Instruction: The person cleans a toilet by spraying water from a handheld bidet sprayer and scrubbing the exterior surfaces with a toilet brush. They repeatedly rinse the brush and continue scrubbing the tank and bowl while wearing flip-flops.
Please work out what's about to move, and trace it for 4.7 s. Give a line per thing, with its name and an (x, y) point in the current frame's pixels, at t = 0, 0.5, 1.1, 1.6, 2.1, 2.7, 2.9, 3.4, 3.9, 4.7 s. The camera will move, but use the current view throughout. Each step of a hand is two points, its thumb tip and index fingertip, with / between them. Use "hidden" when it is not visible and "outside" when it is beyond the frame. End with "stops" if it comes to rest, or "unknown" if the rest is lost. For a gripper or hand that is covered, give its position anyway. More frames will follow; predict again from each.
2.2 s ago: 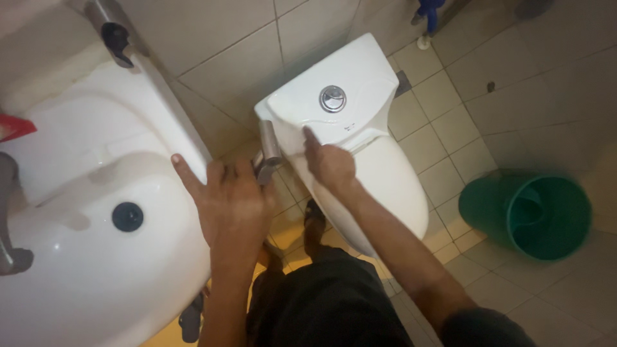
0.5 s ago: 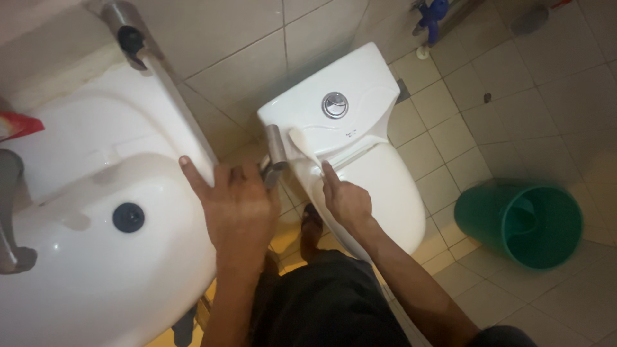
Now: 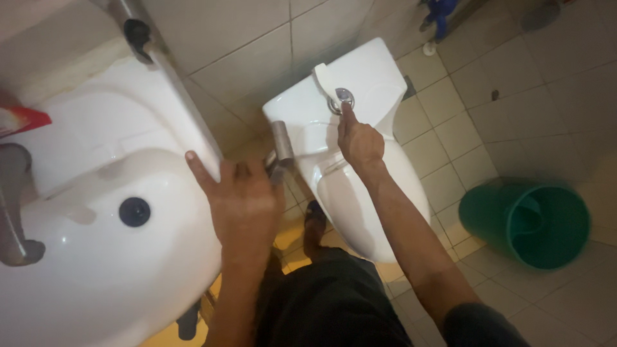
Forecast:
white scrub brush: (336, 98) (332, 154) (295, 114) (323, 167) (305, 121) (296, 147) (311, 161) (307, 184) (338, 189) (394, 230)
chrome handheld bidet sprayer: (277, 162) (275, 163) (275, 164) (274, 163) (275, 166) (275, 169) (275, 168) (267, 172) (281, 162) (350, 243)
left hand: (279, 167)/(259, 169) (277, 172)/(258, 170) (272, 175)/(256, 174) (271, 171)/(256, 176) (277, 174)/(256, 177) (281, 173)/(262, 174) (280, 183)/(262, 188) (264, 190)/(249, 184) (281, 187)/(260, 177) (361, 255)/(349, 242)
right hand: (341, 120)/(345, 103) (338, 180)/(341, 160) (302, 137)/(304, 115) (331, 193)/(332, 170) (312, 142)/(315, 120) (306, 167)/(309, 144) (316, 183)/(321, 164) (306, 206)/(315, 187) (337, 213)/(347, 195) (394, 250)/(398, 236)

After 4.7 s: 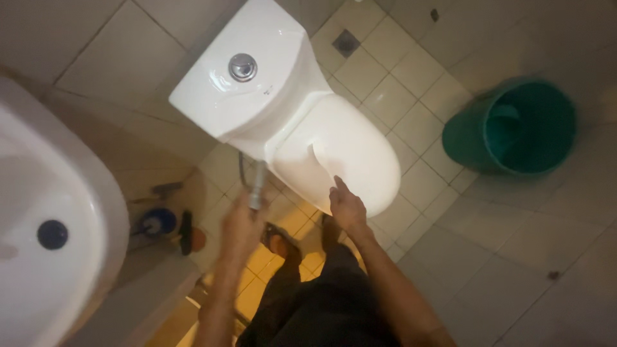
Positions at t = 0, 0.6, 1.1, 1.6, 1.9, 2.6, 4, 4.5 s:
white scrub brush: (329, 172) (322, 197) (320, 187) (317, 168) (309, 147) (313, 136) (301, 129) (314, 105)
chrome handheld bidet sprayer: (256, 193) (296, 229) (317, 215) (312, 189) (308, 184) (297, 180) (282, 188) (285, 181)
left hand: (268, 200)/(259, 193) (291, 236)/(292, 236) (321, 223)/(312, 217) (317, 196)/(307, 187) (311, 190)/(303, 182) (300, 187)/(291, 177) (286, 194)/(277, 186) (289, 187)/(280, 182)
right hand: (333, 191)/(337, 177) (323, 213)/(329, 199) (318, 212)/(326, 188) (323, 178)/(320, 173) (316, 156)/(313, 153) (314, 145)/(316, 138) (304, 150)/(306, 139) (314, 117)/(315, 112)

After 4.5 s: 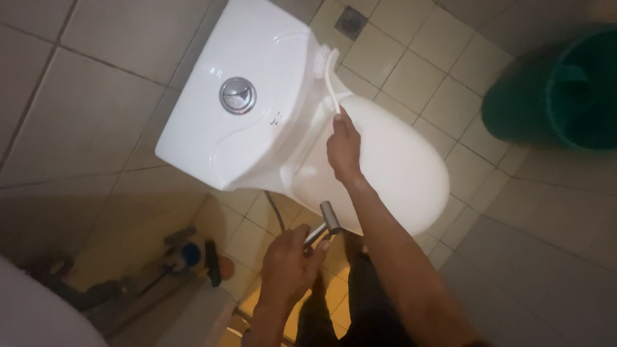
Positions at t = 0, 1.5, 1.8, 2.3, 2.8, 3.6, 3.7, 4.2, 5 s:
white scrub brush: (334, 98) (328, 111) (327, 121) (326, 132) (301, 183) (299, 203) (297, 210) (284, 228) (338, 220)
chrome handheld bidet sprayer: (317, 232) (317, 225) (322, 218) (306, 234) (286, 245) (277, 287) (273, 296) (262, 339) (331, 309)
left hand: (326, 243)/(310, 232) (326, 239)/(307, 221) (329, 231)/(313, 220) (311, 243)/(298, 234) (295, 257)/(281, 243) (288, 302)/(271, 283) (283, 313)/(266, 292) outside/(254, 334) (340, 325)/(326, 302)
right hand: (338, 118)/(336, 107) (333, 137)/(332, 124) (333, 136)/(331, 128) (327, 147)/(323, 141) (306, 207)/(297, 210) (311, 208)/(308, 203) (306, 218)/(303, 216) (284, 241)/(286, 232) (340, 240)/(345, 223)

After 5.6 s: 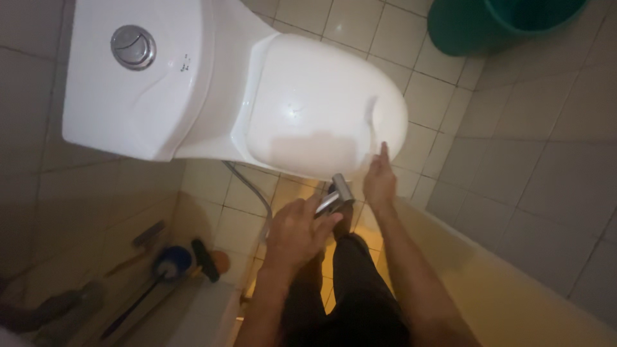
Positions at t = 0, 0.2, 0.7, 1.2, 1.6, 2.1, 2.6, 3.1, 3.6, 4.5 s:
white scrub brush: (380, 139) (340, 129) (378, 150) (374, 107) (329, 80) (409, 132) (305, 121) (375, 140) (399, 94) (373, 163)
chrome handheld bidet sprayer: (328, 200) (340, 198) (347, 198) (363, 198) (335, 191) (333, 198) (324, 197) (331, 197) (334, 199) (352, 204)
left hand: (338, 216)/(320, 193) (346, 211)/(331, 192) (353, 211)/(339, 189) (369, 212)/(354, 193) (344, 208)/(325, 190) (343, 215)/(323, 197) (334, 211)/(315, 198) (339, 211)/(322, 199) (344, 212)/(324, 199) (359, 216)/(342, 207)
right hand: (375, 157)/(386, 140) (342, 157)/(348, 140) (379, 175)/(386, 157) (369, 126)/(381, 108) (336, 99)/(339, 81) (402, 154)/(412, 140) (312, 150)/(317, 128) (374, 164)/(382, 144) (393, 117)/(406, 97) (368, 197)/(382, 168)

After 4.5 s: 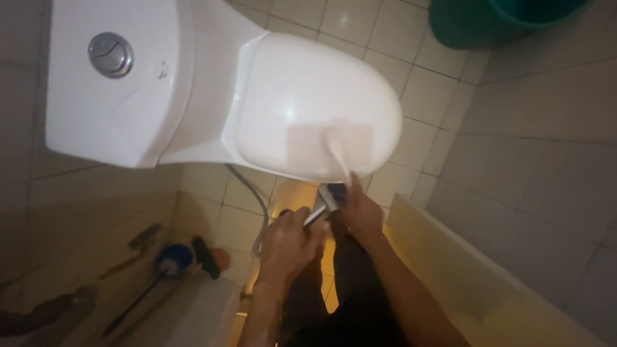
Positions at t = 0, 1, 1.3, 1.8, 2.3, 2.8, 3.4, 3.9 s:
white scrub brush: (345, 168) (388, 115) (361, 169) (349, 117) (327, 160) (374, 182) (375, 170) (354, 167)
chrome handheld bidet sprayer: (317, 212) (361, 204) (363, 206) (336, 209) (316, 227) (330, 255) (347, 262) (345, 261)
left hand: (324, 224)/(308, 214) (372, 218)/(352, 196) (372, 221)/(353, 204) (343, 222)/(327, 209) (325, 243)/(306, 226) (337, 274)/(321, 248) (358, 281)/(335, 257) (353, 279)/(333, 254)
right hand: (341, 202)/(355, 173) (383, 140)/(393, 121) (360, 197)/(369, 169) (349, 146)/(356, 124) (336, 188)/(338, 164) (377, 206)/(383, 184) (375, 194)/(383, 171) (356, 192)/(361, 170)

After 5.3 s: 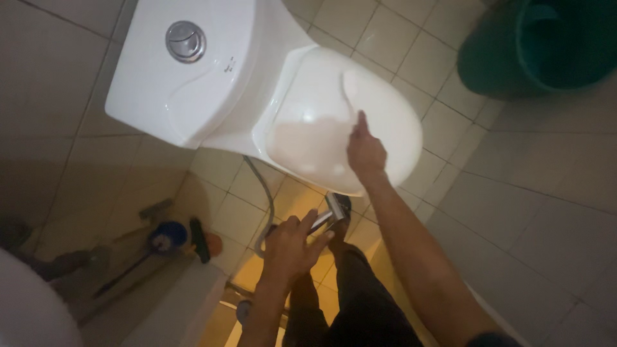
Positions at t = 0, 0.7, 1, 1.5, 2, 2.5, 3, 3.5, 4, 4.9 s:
white scrub brush: (357, 109) (350, 116) (399, 150) (385, 128) (323, 133) (329, 140) (207, 136) (18, 145) (15, 127) outside
chrome handheld bidet sprayer: (323, 218) (323, 216) (327, 219) (327, 229) (315, 226) (311, 229) (247, 262) (73, 341) (115, 323) outside
left hand: (331, 234)/(314, 212) (331, 231)/(313, 210) (334, 236)/(317, 213) (334, 245)/(318, 222) (323, 242)/(305, 221) (319, 244)/(303, 224) (255, 291)/(230, 255) outside/(41, 341) outside/(92, 325) outside
right hand: (354, 134)/(365, 116) (349, 143)/(359, 119) (394, 169)/(405, 154) (377, 146)/(388, 130) (329, 154)/(332, 135) (338, 159)/(340, 145) (235, 164)/(231, 150) (68, 160)/(47, 146) (65, 148)/(44, 134) unknown

